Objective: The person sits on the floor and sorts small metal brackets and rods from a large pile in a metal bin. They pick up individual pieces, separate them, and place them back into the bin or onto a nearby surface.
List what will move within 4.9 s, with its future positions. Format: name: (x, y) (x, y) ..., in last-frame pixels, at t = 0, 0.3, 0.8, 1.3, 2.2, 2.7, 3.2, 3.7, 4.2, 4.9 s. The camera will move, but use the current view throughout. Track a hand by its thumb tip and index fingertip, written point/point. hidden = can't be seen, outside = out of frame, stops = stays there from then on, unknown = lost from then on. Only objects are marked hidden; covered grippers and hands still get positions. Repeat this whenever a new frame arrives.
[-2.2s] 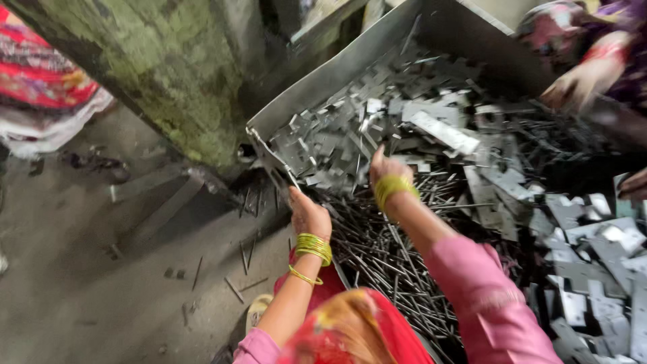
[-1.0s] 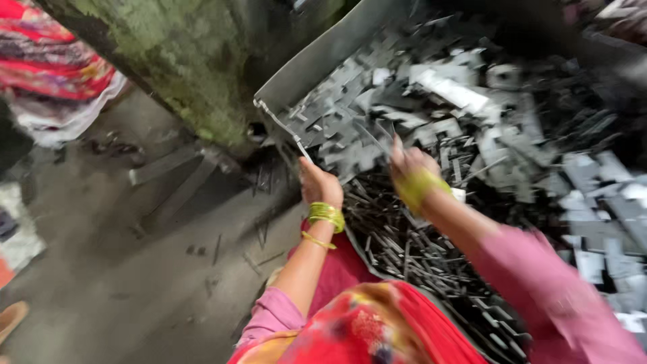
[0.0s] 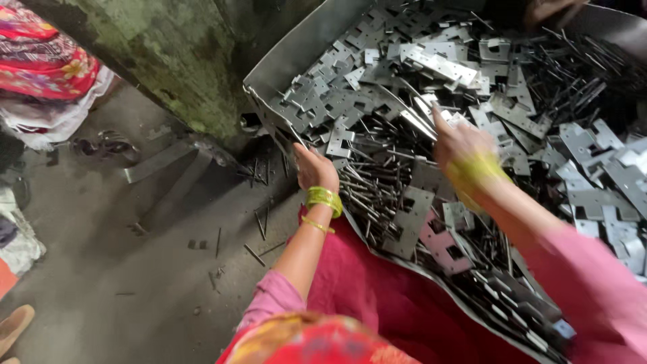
notched steel hinge leaf: hidden hidden hidden hidden (482, 154) (511, 243) (500, 193) outside (604, 327) (551, 331)
notched steel hinge leaf: hidden hidden hidden hidden hidden hidden hidden (569, 254) (596, 261) (566, 321)
thin steel hinge pin: hidden hidden hidden hidden hidden hidden hidden outside (584, 313) (567, 327)
left hand: (312, 149)/(295, 144) (311, 160)/(294, 153) (311, 142)/(296, 140) (284, 152)/(296, 150) (490, 197)/(485, 192) (501, 275)/(506, 265) (435, 248)/(441, 236) (570, 266)/(546, 255) (596, 236)/(597, 226) (528, 312)/(531, 304)
right hand: (450, 139)/(435, 101) (386, 95)/(386, 70) (446, 204)/(437, 170) (396, 206)/(396, 164) (553, 342)/(544, 327) (519, 233)/(510, 221) (510, 205)/(514, 208) outside (631, 309)/(613, 294) (573, 344)/(600, 316)

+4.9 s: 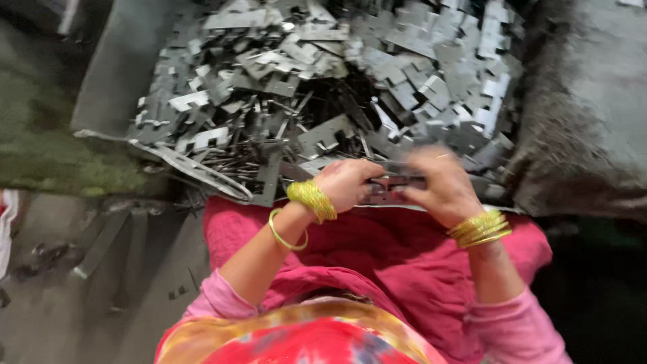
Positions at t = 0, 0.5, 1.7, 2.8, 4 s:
notched steel hinge leaf: (389, 188) (604, 76) hidden (613, 92) (613, 92)
notched steel hinge leaf: (392, 174) (603, 70) hidden (623, 87) (623, 87)
notched steel hinge leaf: hidden (336, 126) (339, 141) (447, 146) outside
notched steel hinge leaf: hidden hidden hidden (387, 126) outside
thin steel hinge pin: hidden hidden hidden (434, 137) outside
left hand: (369, 187)/(373, 178) (328, 125)/(321, 121) (285, 148)/(288, 141) (366, 127)/(366, 115) (314, 108)/(312, 107)
right hand: (400, 187)/(398, 155) (624, 85)/outside (354, 144)/(359, 145) (442, 128)/(439, 117) outside

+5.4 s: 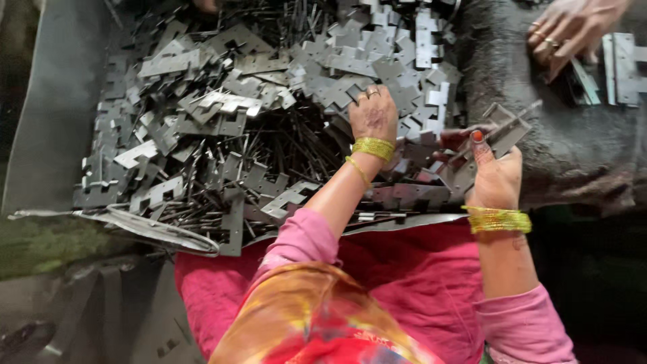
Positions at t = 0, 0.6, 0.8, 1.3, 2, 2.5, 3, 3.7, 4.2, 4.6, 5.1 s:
notched steel hinge leaf: (485, 150) (375, 194) (347, 202) (374, 186) (545, 93) (545, 93) (545, 93) (545, 93) (545, 93) hidden hidden
notched steel hinge leaf: (362, 93) (328, 176) (329, 209) (372, 184) (537, 94) (537, 94) (537, 94) (537, 94) (537, 94) hidden hidden
thin steel hinge pin: (497, 129) (368, 170) (344, 173) hidden hidden hidden hidden hidden hidden hidden hidden
notched steel hinge leaf: hidden hidden hidden hidden (312, 154) (297, 143) (509, 126) (360, 168) (399, 128) (584, 94) (592, 95)
notched steel hinge leaf: hidden hidden hidden hidden hidden hidden (336, 97) (344, 189) (397, 124) (580, 90) (591, 91)
thin steel hinge pin: hidden hidden hidden hidden hidden hidden (478, 113) (342, 164) hidden hidden hidden
notched steel hinge leaf: hidden hidden hidden hidden hidden hidden hidden hidden (211, 94) (253, 98) (261, 131)
left hand: (387, 99)/(381, 91) (322, 148)/(320, 140) (340, 197)/(324, 186) (323, 128)/(325, 118) (311, 140)/(318, 138) (237, 154)/(243, 148) (369, 123)/(355, 114) (341, 184)/(333, 173) (221, 111)/(221, 110) (238, 101)/(232, 100) (244, 122)/(238, 119)
right hand: (478, 133)/(468, 131) (388, 154)/(368, 156) (353, 168)/(342, 163) (395, 184)/(398, 167) (327, 164)/(321, 132) (313, 149)/(315, 152) (480, 109)/(483, 110) (354, 157)/(356, 146) (416, 144)/(426, 133) (597, 93)/(631, 85) (594, 104)/(634, 97)

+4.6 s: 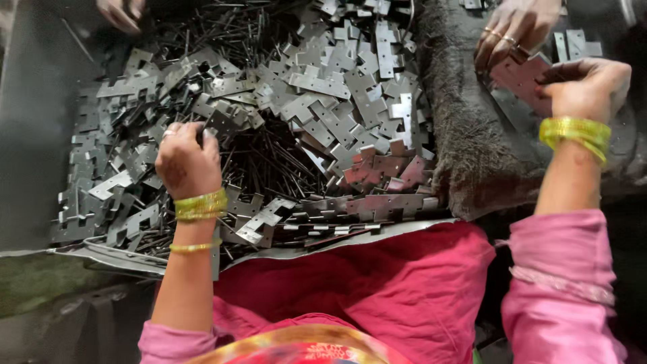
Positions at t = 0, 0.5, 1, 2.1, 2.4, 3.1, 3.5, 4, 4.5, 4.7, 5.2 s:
notched steel hinge leaf: (526, 83) (539, 81) hidden hidden hidden hidden hidden hidden hidden hidden hidden
notched steel hinge leaf: (522, 79) (536, 77) hidden hidden hidden hidden hidden hidden hidden hidden hidden
notched steel hinge leaf: (220, 125) (229, 156) (311, 188) (374, 183) (333, 191) (309, 206) (481, 76) (496, 78) (512, 80) (519, 81) (519, 81)
notched steel hinge leaf: hidden hidden hidden (275, 137) (306, 200) (306, 199) (482, 72) (496, 74) (511, 76) (517, 76) (517, 76)
notched steel hinge leaf: hidden hidden hidden hidden hidden hidden (258, 205) (282, 151) (320, 122) (406, 123) (264, 160)
notched steel hinge leaf: hidden hidden hidden hidden hidden hidden hidden hidden hidden (330, 139) (158, 200)
left hand: (206, 131)/(200, 131) (212, 151)/(205, 148) (288, 176)/(288, 166) (273, 149)/(265, 150) (305, 217)/(304, 212) (283, 211)/(279, 181) (250, 205)/(243, 196) (207, 191)/(207, 184) (287, 162)/(284, 154) (332, 138)/(321, 130) (144, 207)/(137, 203)
right hand: (537, 80)/(564, 70) (542, 88)/(574, 78) (324, 190)/(318, 177) (369, 160)/(361, 156) (338, 164)/(317, 166) (343, 189)/(346, 180) (488, 83)/(535, 65) (289, 159)/(294, 158) (323, 137)/(323, 139) (382, 117)/(375, 123) (279, 160)/(283, 162)

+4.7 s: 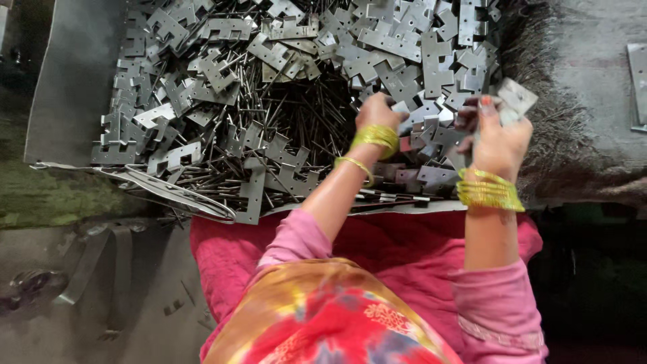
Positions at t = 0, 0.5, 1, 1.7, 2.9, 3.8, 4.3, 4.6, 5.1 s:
notched steel hinge leaf: (505, 109) (320, 117) (400, 96) (425, 144) (605, 47) hidden hidden hidden hidden
notched steel hinge leaf: (400, 109) (214, 135) (306, 122) (406, 170) (610, 43) hidden hidden hidden hidden
notched steel hinge leaf: hidden hidden hidden hidden (359, 92) (438, 73) (454, 157) (387, 186) (380, 150)
notched steel hinge leaf: hidden hidden hidden hidden hidden hidden (376, 118) (347, 138) (367, 164)
thin steel hinge pin: hidden hidden hidden hidden hidden hidden (433, 148) (384, 154) hidden
left hand: (404, 108)/(392, 97) (206, 134)/(199, 128) (295, 123)/(289, 117) (388, 165)/(384, 154) (340, 88)/(335, 79) (356, 108)/(345, 102) (358, 135)/(355, 124) (340, 149)/(332, 119) (369, 170)/(352, 139)
right hand: (479, 96)/(467, 101) (337, 120)/(339, 123) (386, 109)/(402, 104) (439, 126)/(403, 130) (568, 50)/(606, 32) (419, 85)/(414, 89) (447, 129)/(437, 128) (398, 141)/(382, 137) (379, 142)/(375, 131)

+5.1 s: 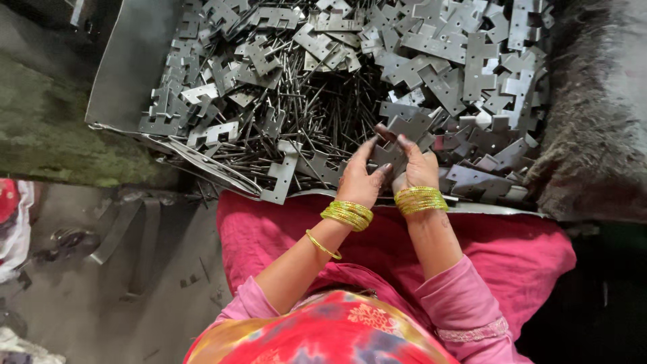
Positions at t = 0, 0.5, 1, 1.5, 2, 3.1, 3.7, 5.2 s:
notched steel hinge leaf: (406, 142) (410, 170) (544, 103) outside outside hidden hidden hidden
notched steel hinge leaf: (392, 154) (404, 170) (552, 98) outside outside hidden hidden hidden
notched steel hinge leaf: (282, 172) (282, 172) (285, 149) (441, 161) (362, 136) (363, 129) (483, 109) (479, 109)
notched steel hinge leaf: hidden hidden hidden hidden hidden (262, 131) (383, 116) (397, 128)
left hand: (390, 166)/(376, 135) (387, 177)/(400, 150) (278, 169)/(263, 157) (352, 142)/(357, 141) (291, 134)/(289, 125) (235, 111)/(233, 111) (376, 102)/(375, 86) (394, 120)/(392, 116)
right hand: (402, 140)/(399, 130) (427, 162)/(446, 126) (532, 120)/(552, 119) (464, 138)/(495, 104) (377, 130)/(381, 133) (381, 123)/(386, 121) (488, 93)/(485, 85) (468, 109)/(472, 98)

